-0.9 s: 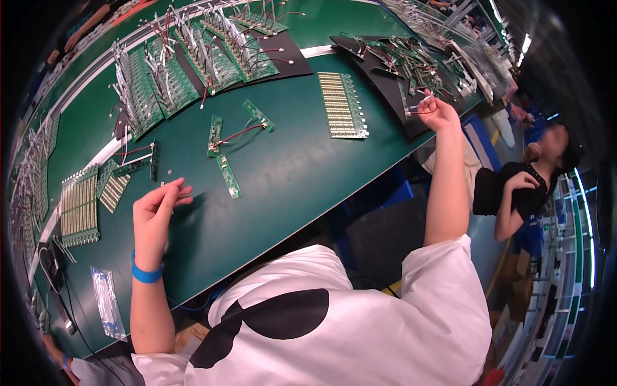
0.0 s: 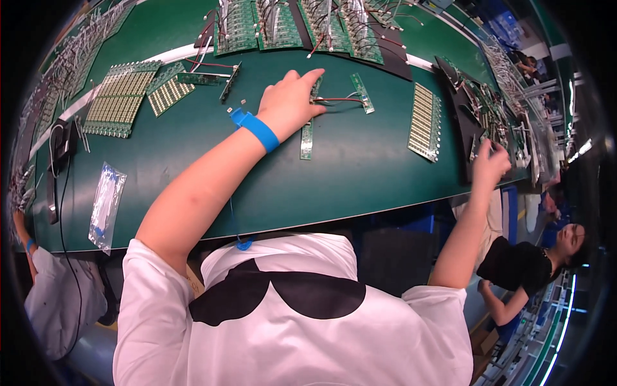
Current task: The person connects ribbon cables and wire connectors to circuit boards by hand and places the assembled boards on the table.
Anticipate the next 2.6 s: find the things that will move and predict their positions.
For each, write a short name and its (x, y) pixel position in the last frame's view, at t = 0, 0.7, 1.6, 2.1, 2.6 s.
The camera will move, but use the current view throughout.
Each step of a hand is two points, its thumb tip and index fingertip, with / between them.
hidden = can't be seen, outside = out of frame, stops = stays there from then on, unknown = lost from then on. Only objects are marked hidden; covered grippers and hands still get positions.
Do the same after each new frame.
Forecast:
green circuit board pair with ribbon cable and red wire: (334, 96) (293, 138) (260, 112) (255, 116) (274, 122)
left hand: (323, 105)/(313, 76) (263, 132)/(263, 106) (239, 139)/(271, 119) (246, 175)/(270, 120) (258, 181)/(271, 134)
right hand: (484, 139)/(498, 146) (311, 95)/(313, 89) (313, 85)/(316, 73) (300, 134)/(299, 107) (285, 149)/(282, 136)

